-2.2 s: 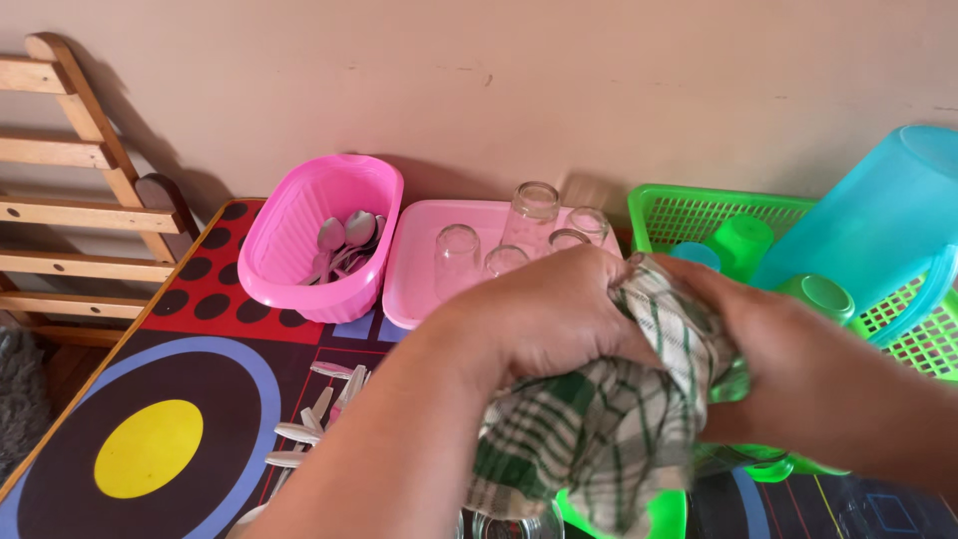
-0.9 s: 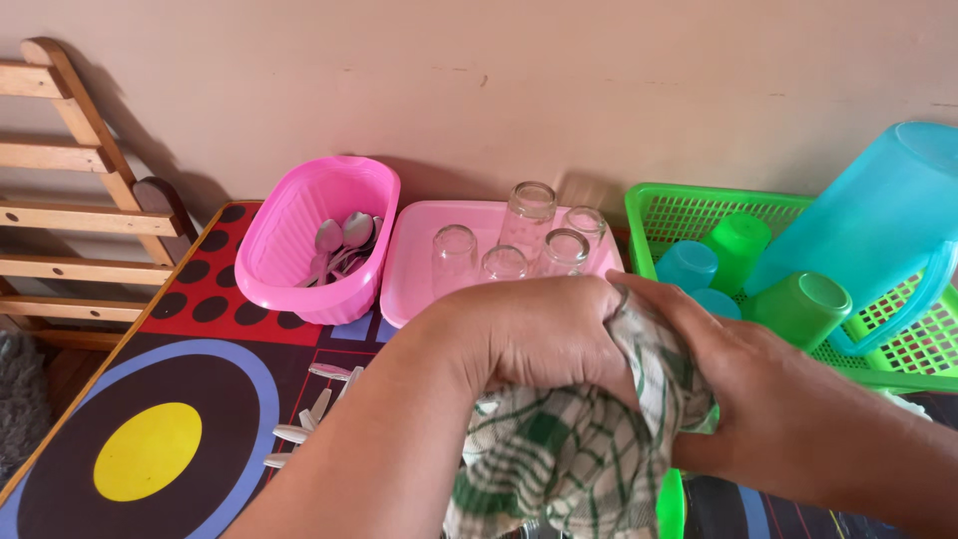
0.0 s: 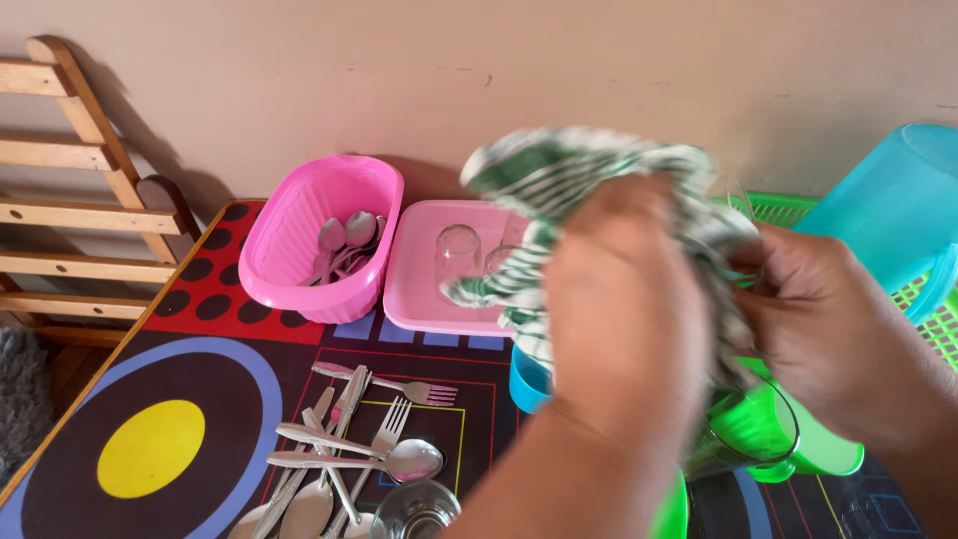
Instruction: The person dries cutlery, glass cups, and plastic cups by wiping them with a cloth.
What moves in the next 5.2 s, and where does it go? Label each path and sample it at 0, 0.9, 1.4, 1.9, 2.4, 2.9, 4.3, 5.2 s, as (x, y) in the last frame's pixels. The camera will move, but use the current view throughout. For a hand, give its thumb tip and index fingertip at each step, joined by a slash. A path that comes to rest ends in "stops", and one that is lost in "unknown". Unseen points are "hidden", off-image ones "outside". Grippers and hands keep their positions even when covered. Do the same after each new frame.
green and white checked cloth: (629, 202) (620, 379) (596, 331) (766, 422) (713, 414) (744, 383) (740, 411) (727, 405)
clear drinking glass: (718, 247) (674, 259) (698, 241) (720, 273) (741, 304) (736, 290) (730, 269) (846, 363)
left hand: (638, 236)/(641, 195) (586, 185)/(559, 177) (551, 242)/(550, 245) (797, 360)/(772, 309) (718, 390)/(709, 343) (754, 392)/(699, 357) (745, 374)/(749, 301) (784, 345)/(779, 312)
right hand: (705, 293)/(673, 276) (811, 268)/(781, 274) (677, 326)/(667, 302) (811, 235)/(727, 276) (752, 204)/(685, 266) (781, 188)/(709, 243) (772, 223)/(698, 199) (876, 392)/(687, 266)

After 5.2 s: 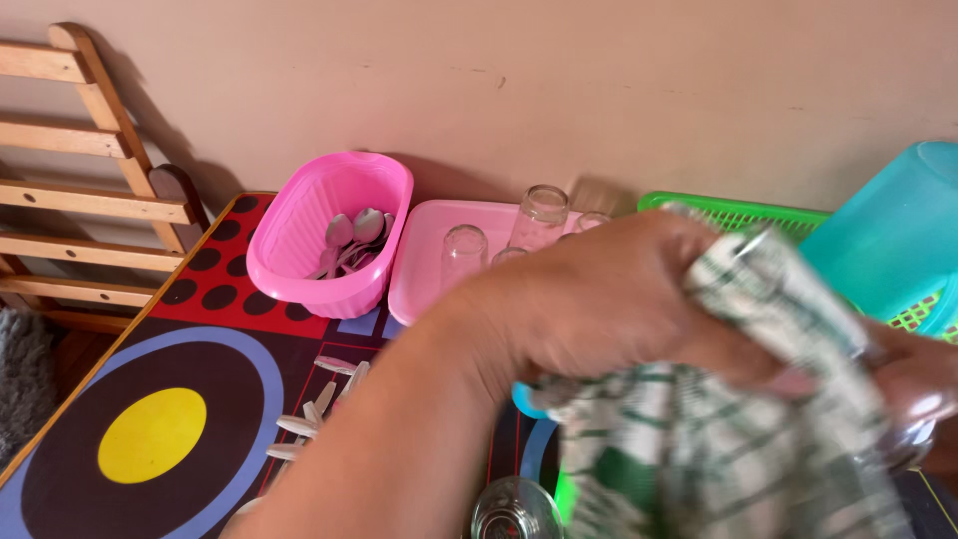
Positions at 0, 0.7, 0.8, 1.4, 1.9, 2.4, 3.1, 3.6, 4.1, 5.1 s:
green and white checked cloth: (733, 412) (697, 356) (719, 351) (657, 331) (642, 364) (661, 394) (687, 359) (648, 358) (636, 348) (681, 367)
clear drinking glass: (853, 374) (850, 340) (849, 336) (847, 310) (747, 364) hidden hidden (777, 299) (755, 287) (809, 375)
left hand: (793, 353)/(787, 321) (701, 309)/(670, 284) (718, 244)/(698, 235) (706, 197)/(730, 181) (692, 233)/(706, 228) (710, 318)/(688, 309) (703, 281)/(698, 269) (651, 218)/(681, 220) (661, 245)/(676, 238) (701, 278)/(713, 262)
right hand: (883, 403)/(695, 273) (704, 397)/(686, 267) (720, 407)/(681, 299) (854, 334)/(716, 274) (733, 321)/(675, 326) (700, 395)/(674, 308) (720, 370)/(691, 248) (827, 239)/(677, 241) (767, 314)/(687, 262) (751, 325)/(693, 281)

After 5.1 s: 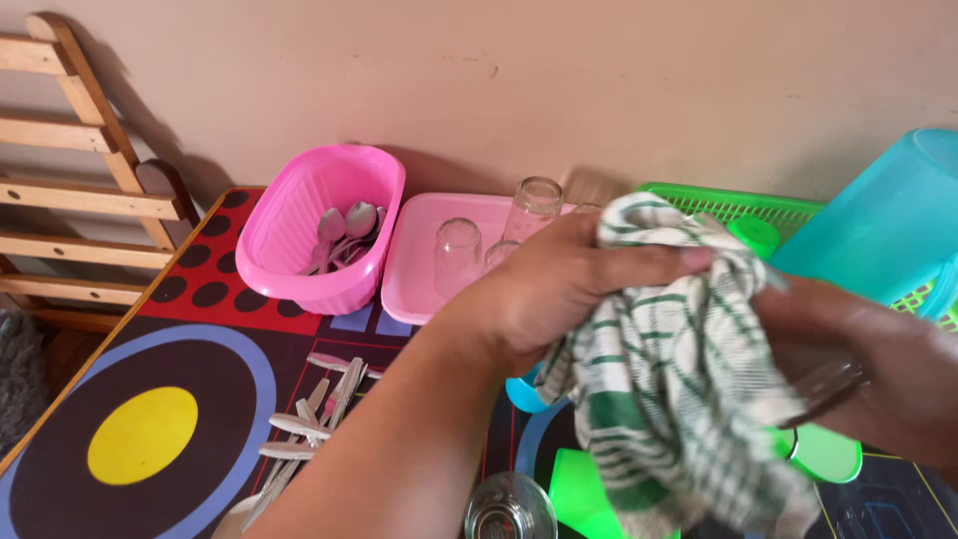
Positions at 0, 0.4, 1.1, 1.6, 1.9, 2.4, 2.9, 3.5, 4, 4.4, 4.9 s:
green and white checked cloth: (681, 359) (691, 358) (644, 390) (662, 370) (716, 320) (655, 303) (691, 310) (577, 377) (613, 330) (593, 349) (617, 256)
clear drinking glass: (808, 367) (834, 359) hidden hidden hidden (705, 243) (710, 220) (658, 260) (702, 217) (675, 258) (831, 351)
left hand: (701, 269)/(713, 253) (701, 251)/(710, 250) (697, 294)/(665, 290) (708, 301)/(661, 280) (668, 213)/(646, 227) (595, 203)/(605, 207) (654, 235)/(655, 189) (580, 194)/(609, 207) (553, 218)/(581, 234) (560, 227)/(551, 265) (598, 143)/(568, 157)
right hand: (750, 317)/(692, 274) (745, 319)/(677, 281) (676, 373)/(649, 269) (684, 373)/(661, 267) (762, 265)/(691, 258) (740, 294)/(717, 291) (753, 299)/(720, 279) (747, 276)/(708, 265) (708, 276)/(704, 266) (688, 338)/(675, 321) (844, 246)/(685, 246)

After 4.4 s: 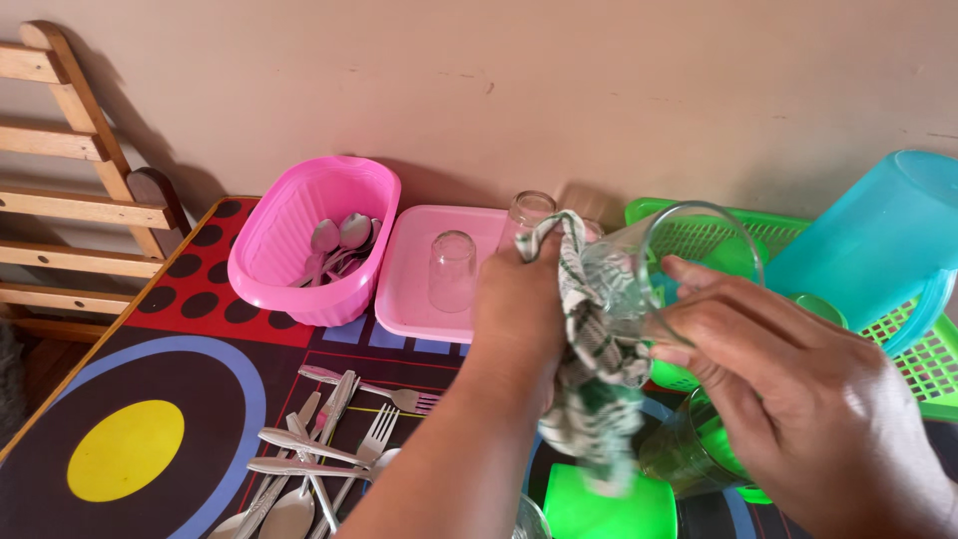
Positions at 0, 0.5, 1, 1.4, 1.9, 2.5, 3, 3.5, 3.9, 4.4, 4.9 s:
green and white checked cloth: (591, 359) (616, 267) (715, 426) (717, 448) (741, 414) (736, 346) (786, 340) (637, 323) (712, 368) (489, 343) (482, 318)
clear drinking glass: (674, 269) (826, 365) (821, 352) (716, 323) (748, 298) (729, 254) (715, 274) (696, 302) (696, 218) (485, 266) hidden
left hand: (559, 237)/(549, 274) (599, 156)/(568, 169) (786, 416)/(757, 336) (751, 411)/(737, 368) (780, 375)/(777, 292) (766, 302)/(705, 250) (752, 236)/(732, 248) (641, 190)/(636, 195) (612, 262)/(638, 273) (486, 264)/(418, 242) (482, 249)/(428, 201)
right hand: (687, 350)/(674, 332) (841, 261)/(685, 258) (777, 236)/(680, 269) (766, 229)/(702, 268) (810, 221)/(743, 237) (798, 208)/(703, 245) (840, 234)/(765, 224) (730, 244)/(664, 263) (713, 224)/(765, 187) (508, 260)/(488, 266) (533, 302)/(490, 247)

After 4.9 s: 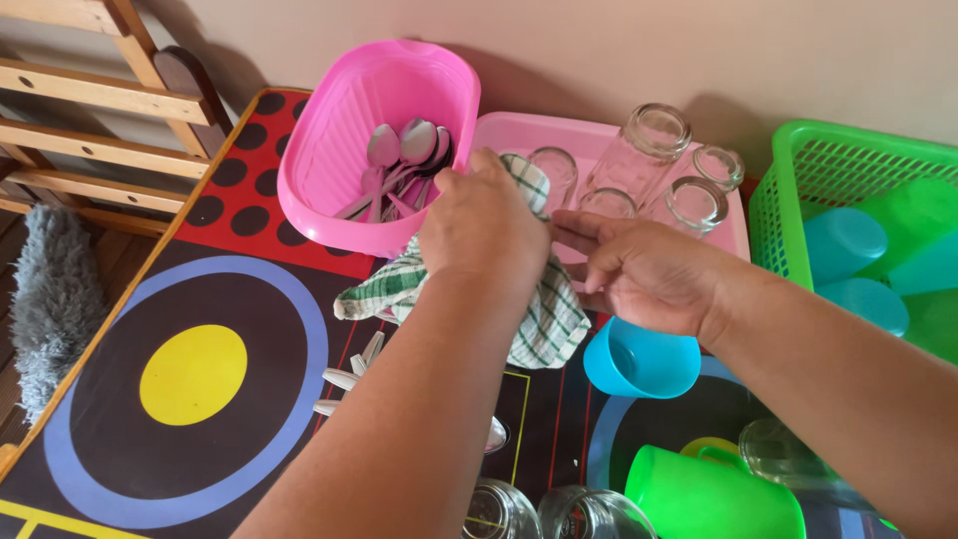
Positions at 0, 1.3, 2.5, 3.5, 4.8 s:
green and white checked cloth: (531, 299) (565, 253) (874, 363) (711, 306) (776, 304)
blue plastic cup: (641, 359) (708, 264) hidden (831, 296) (932, 273)
left hand: (535, 228)/(480, 176) (559, 173)/(550, 151) (933, 316)/(857, 291) outside/(862, 337) (906, 151)/(838, 177)
right hand: (587, 284)/(540, 226) (747, 217)/(682, 226) (847, 271)/(799, 220) (860, 220)/(805, 262) outside/(832, 199)

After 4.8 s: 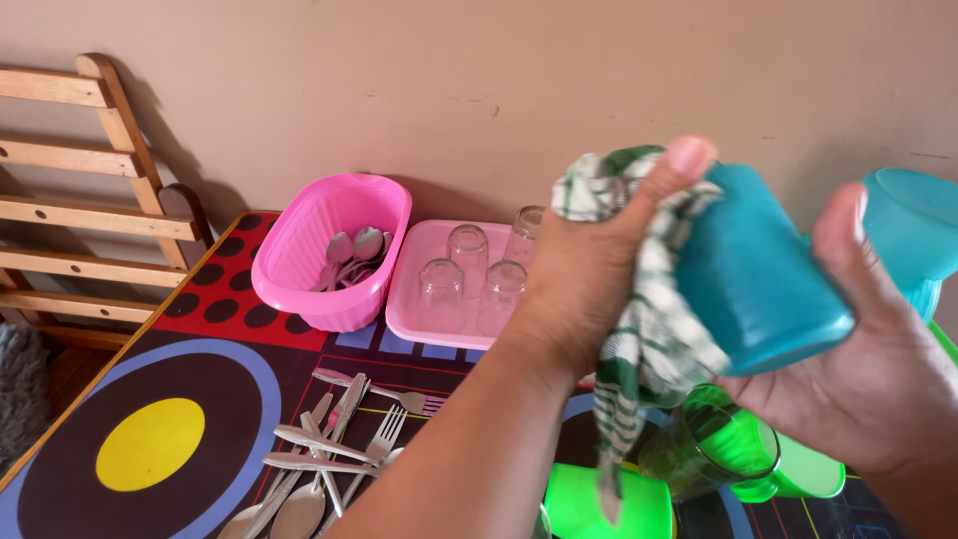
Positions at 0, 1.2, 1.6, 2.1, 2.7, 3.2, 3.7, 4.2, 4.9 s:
green and white checked cloth: (651, 307) (667, 287) (633, 313) (627, 333) (667, 300) (618, 320) (560, 397) (651, 350) (626, 329)
blue plastic cup: (756, 277) (728, 348) (734, 299) (699, 334) (745, 306) (692, 316) (679, 408) (684, 395) (700, 340)
left hand: (711, 185)/(694, 205) (702, 235)/(655, 227) (709, 225)/(681, 244) (655, 193)/(655, 217) (717, 219)/(671, 232) (638, 177)/(647, 211) (707, 374)/(688, 343) (677, 242)/(647, 273) (649, 185)/(654, 229)
right hand: (857, 203)/(686, 222) (709, 310)/(650, 283) (757, 284)/(654, 293) (736, 289)/(636, 321) (742, 290)/(638, 307) (716, 272)/(625, 318) (705, 368)/(624, 361) (697, 368)/(664, 301) (719, 309)/(654, 311)

